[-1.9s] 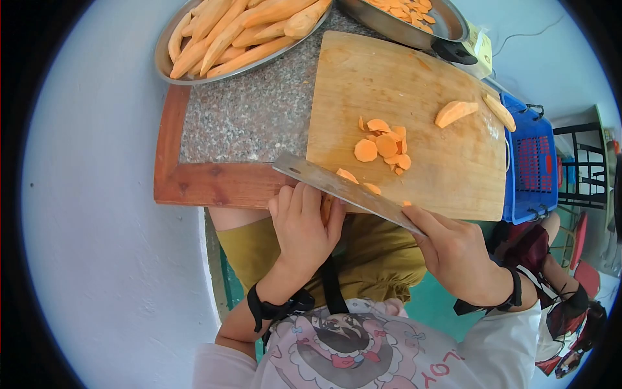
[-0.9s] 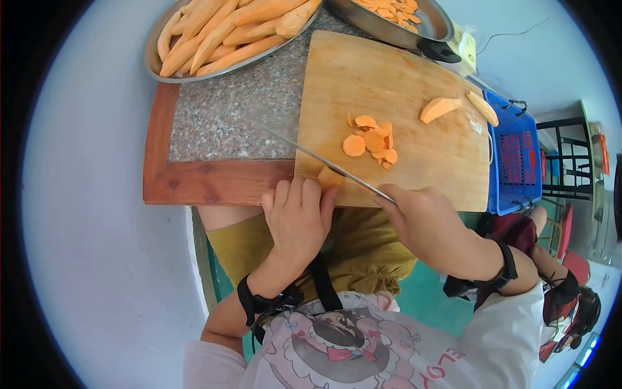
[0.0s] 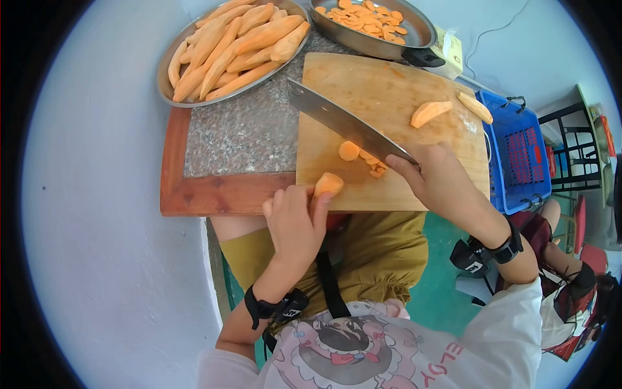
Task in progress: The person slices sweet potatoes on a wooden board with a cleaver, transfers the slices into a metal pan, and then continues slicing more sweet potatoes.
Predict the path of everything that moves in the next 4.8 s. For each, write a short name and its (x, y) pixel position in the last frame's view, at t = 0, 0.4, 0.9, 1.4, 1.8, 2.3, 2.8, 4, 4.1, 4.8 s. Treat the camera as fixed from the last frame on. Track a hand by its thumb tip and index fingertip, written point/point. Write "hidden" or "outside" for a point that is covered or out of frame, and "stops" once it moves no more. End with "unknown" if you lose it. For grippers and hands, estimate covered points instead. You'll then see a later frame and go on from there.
steel cleaver with black handle: (354, 128) (356, 157) (335, 188) (332, 186) (327, 181) (324, 156) (336, 177) (327, 169) (322, 168) (337, 175)
tapered peeled sweet potato piece: (326, 189) (323, 188) (314, 201) (315, 198) (315, 193) (324, 187) (321, 191) (329, 179) stops
left hand: (324, 194)/(312, 194) (326, 191)/(313, 188) (322, 193)/(313, 185) (321, 193)/(315, 181) (323, 191)/(314, 183) (327, 190)/(313, 186) (330, 191)/(317, 185) stops
right hand: (393, 162)/(404, 168) (400, 191)/(408, 195) (397, 220)/(398, 206) (403, 218)/(401, 207) (398, 215)/(397, 206) (374, 186)/(382, 186) (396, 209)/(392, 196) (390, 200)/(393, 195) (377, 196)/(384, 192) (397, 209)/(401, 204)

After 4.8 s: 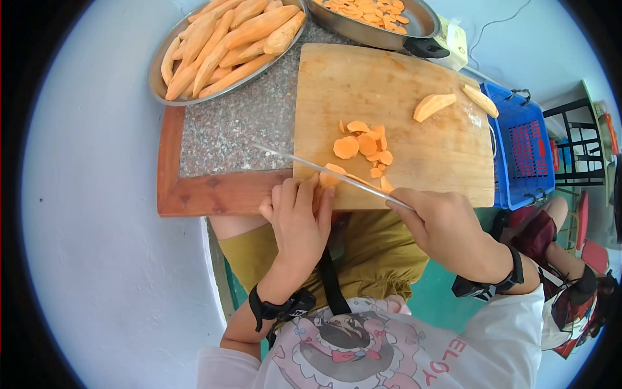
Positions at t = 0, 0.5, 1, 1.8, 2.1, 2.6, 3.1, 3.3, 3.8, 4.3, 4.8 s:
steel cleaver with black handle: (335, 175) (331, 183) (330, 185) (327, 185) (322, 178) (319, 154) (336, 181) (336, 184) (327, 187) (321, 175) (334, 171)
tapered peeled sweet potato piece: (326, 182) (317, 193) hidden hidden hidden (329, 180) hidden hidden hidden hidden (336, 178)
right hand: (398, 210)/(403, 205) (398, 215)/(408, 213) (401, 219)/(407, 209) (409, 219)/(406, 207) (400, 211)/(397, 197) (383, 189)/(385, 185) (405, 214)/(413, 207) (405, 214)/(413, 208) (411, 218)/(406, 199) (400, 208)/(398, 201) (387, 197)/(385, 195)

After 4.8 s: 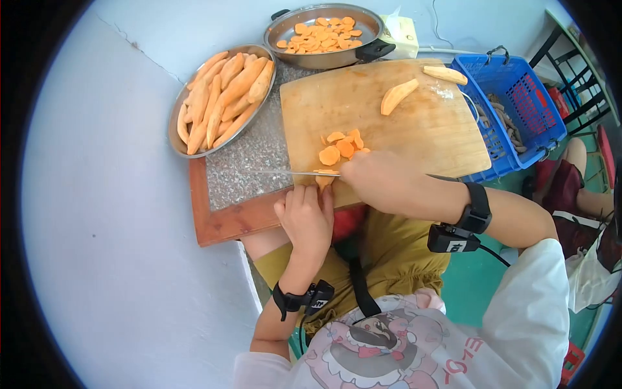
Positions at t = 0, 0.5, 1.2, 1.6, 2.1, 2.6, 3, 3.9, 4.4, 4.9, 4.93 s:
steel cleaver with black handle: (313, 173) (331, 147) (324, 183) (324, 186) (325, 188) (320, 189) (311, 178) (325, 191) (327, 191) (312, 180) (312, 180)
tapered peeled sweet potato piece: (324, 181) (322, 187) (322, 197) (322, 205) (322, 207) (324, 198) (325, 191) hidden hidden (322, 189) (322, 189)
left hand: (325, 190)/(317, 191) (325, 197)/(312, 193) (327, 198)/(317, 193) (328, 203)/(321, 195) (329, 203)/(323, 198) (328, 204)/(322, 194) (328, 200)/(317, 190) (327, 206)/(320, 198) (327, 204)/(321, 195) (325, 198)/(314, 189) (326, 198)/(314, 189)
right hand: (361, 182)/(361, 181) (370, 164)/(384, 166) (378, 194)/(388, 192) (387, 195)/(392, 191) (392, 196)/(393, 189) (391, 195)/(385, 185) (372, 185)/(368, 181) (390, 195)/(385, 185) (394, 195)/(385, 185) (372, 183)/(365, 177) (373, 184)/(366, 178)

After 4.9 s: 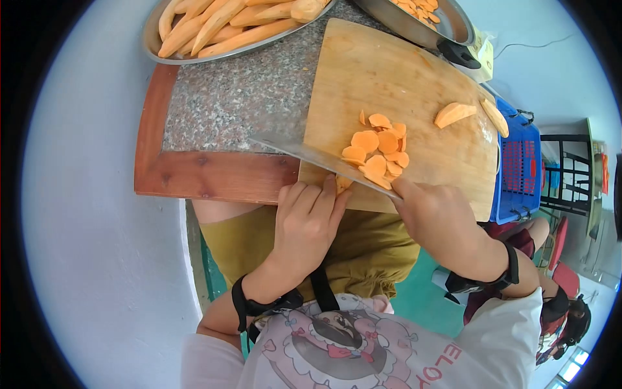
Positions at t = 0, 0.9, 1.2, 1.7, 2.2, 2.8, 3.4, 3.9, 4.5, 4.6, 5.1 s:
steel cleaver with black handle: (332, 164) (369, 182) (359, 185) (395, 134) (392, 171) (388, 170) (380, 176) (377, 157) (384, 184) (384, 185) (376, 184)
tapered peeled sweet potato piece: (343, 184) (341, 189) (345, 195) (325, 190) (353, 172) (350, 173) (352, 176) (354, 181) (347, 183) stops
bunch of sweet potato slices: (379, 145) (379, 145) (379, 145) (403, 125) (409, 135) stops
left hand: (342, 196)/(334, 180) (334, 206)/(328, 194) (337, 211)/(331, 197) (319, 208)/(311, 195) (343, 186)/(340, 172) (342, 182)/(331, 193) (347, 193)/(337, 196) (345, 192)/(333, 196) stops
right hand: (409, 209)/(407, 199) (417, 219)/(429, 225) (403, 220)/(414, 224) (429, 177)/(435, 182) (432, 212)/(436, 220) (426, 219)/(431, 217) (423, 223)/(429, 222) (419, 199)/(433, 208) (427, 230)/(433, 227) (427, 231)/(433, 227) (421, 231)/(425, 225)

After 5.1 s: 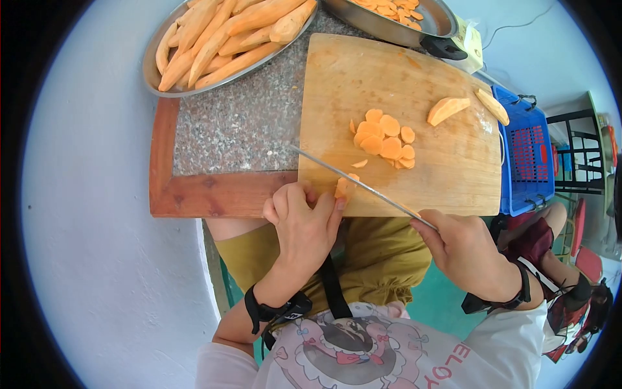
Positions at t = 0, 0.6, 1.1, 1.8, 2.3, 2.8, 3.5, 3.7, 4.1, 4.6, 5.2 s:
steel cleaver with black handle: (369, 190) (361, 183) (362, 168) (391, 146) (396, 154) (394, 164) (391, 173) (390, 171) (385, 170) (395, 180) (393, 175)
left hand: (339, 201)/(328, 203) (340, 200)/(328, 203) (339, 202)/(330, 199) (332, 195)/(312, 179) (344, 140)/(354, 139) (339, 152)/(346, 143) (346, 167)/(354, 153) (345, 169)/(352, 154) (337, 165)/(343, 152) (349, 174)/(356, 162) (343, 168)/(354, 159)
right hand: (418, 231)/(423, 225) (414, 226)/(427, 228) (404, 199)/(416, 203) (441, 190)/(449, 183) (452, 199)/(466, 168) (411, 242)/(427, 210) (398, 186)/(399, 133) (415, 175)/(414, 123) (441, 162)/(441, 150) (425, 176)/(425, 140) (444, 199)/(439, 161)

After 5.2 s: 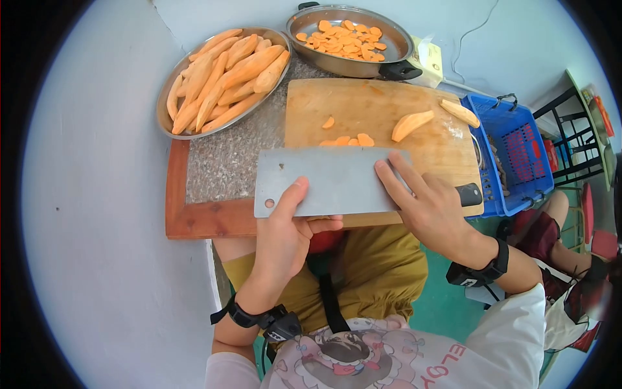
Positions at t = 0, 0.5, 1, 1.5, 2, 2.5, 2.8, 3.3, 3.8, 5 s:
steel cleaver with black handle: (348, 182) (342, 184) (329, 201) (328, 204) (333, 202) (328, 189) (313, 187) (323, 192) (321, 190) (319, 171)
tapered peeled sweet potato piece: hidden (311, 200) (307, 207) (303, 212) (311, 201) stops
left hand: (301, 178)/(315, 173) (312, 211)/(300, 198) (311, 210)/(302, 202) (310, 213)/(303, 204) (312, 212)/(304, 198) (313, 210)/(305, 200) (313, 211)/(305, 201) (310, 212)/(302, 200) stops
right hand: (407, 200)/(388, 165) (393, 225)/(381, 202) (386, 228)/(372, 210) (393, 228)/(375, 207) (388, 224)/(377, 211) (380, 216)/(381, 214) (364, 208)/(364, 209) (374, 218)/(370, 209) (370, 221)/(369, 211) (364, 205)/(372, 206)

